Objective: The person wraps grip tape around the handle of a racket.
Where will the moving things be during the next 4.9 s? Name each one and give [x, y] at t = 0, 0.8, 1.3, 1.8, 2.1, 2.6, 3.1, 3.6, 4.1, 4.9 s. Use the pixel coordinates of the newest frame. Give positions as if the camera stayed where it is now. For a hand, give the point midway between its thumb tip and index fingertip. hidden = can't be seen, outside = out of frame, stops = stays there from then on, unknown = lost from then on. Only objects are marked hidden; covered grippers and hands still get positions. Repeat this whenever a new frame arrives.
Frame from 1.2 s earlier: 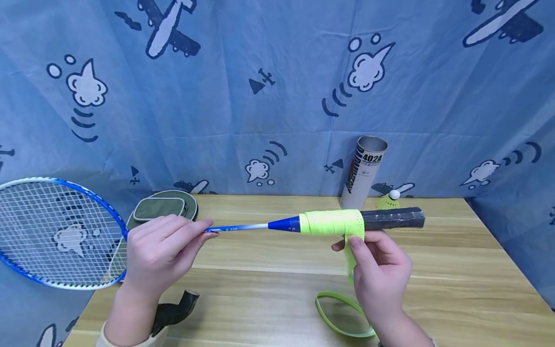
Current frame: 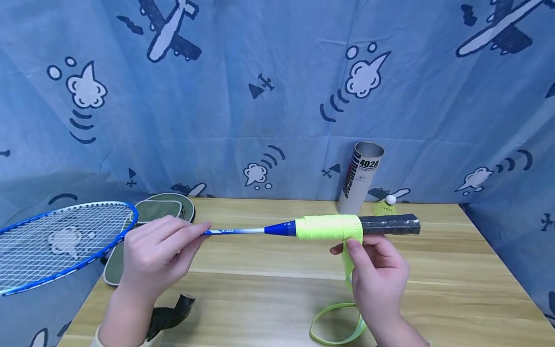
blue and white badminton racket: [199, 233] [194, 233] [195, 231] [195, 234] [195, 234] [192, 229] [191, 229] [197, 230] [190, 222] [192, 229]
left hand: [218, 229] [216, 227] [217, 228] [216, 228] [216, 229] [215, 224] [215, 223] [219, 224] [213, 217] [216, 221]

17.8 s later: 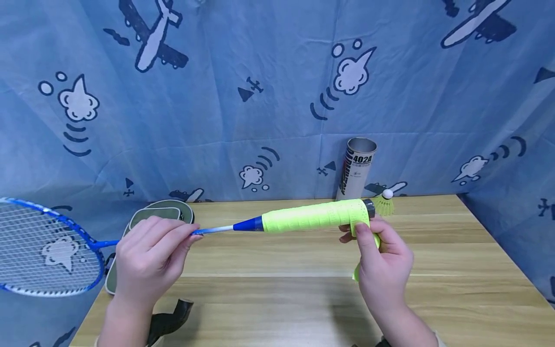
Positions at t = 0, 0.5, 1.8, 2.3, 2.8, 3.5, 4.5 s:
left hand: [207, 231] [207, 233] [209, 233] [209, 232] [212, 225] [202, 223] [195, 227]
right hand: [362, 226] [362, 228] [366, 231] [367, 230] [370, 230] [374, 226] [377, 223]

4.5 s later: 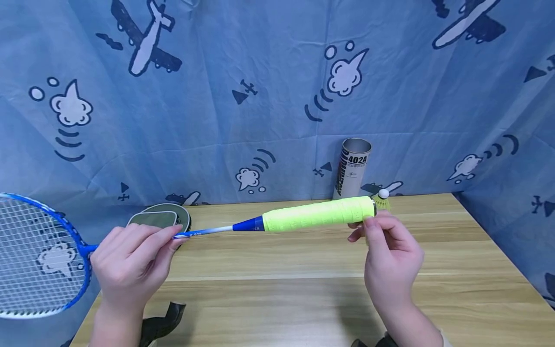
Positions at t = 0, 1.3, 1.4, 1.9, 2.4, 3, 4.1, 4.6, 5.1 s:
blue and white badminton racket: [162, 238] [165, 241] [166, 242] [171, 246] [177, 249] [185, 251] [230, 259] [266, 278] [280, 285]
neon yellow grip tape: [319, 214] [323, 215] [324, 216] [328, 220] [330, 227] [333, 240] [369, 258] [402, 276] [402, 282]
left hand: [190, 231] [193, 238] [193, 239] [202, 243] [209, 246] [219, 251] [245, 257] [249, 274] [253, 284]
right hand: [372, 223] [378, 223] [378, 222] [381, 220] [379, 206] [371, 222] [347, 257] [374, 276] [377, 284]

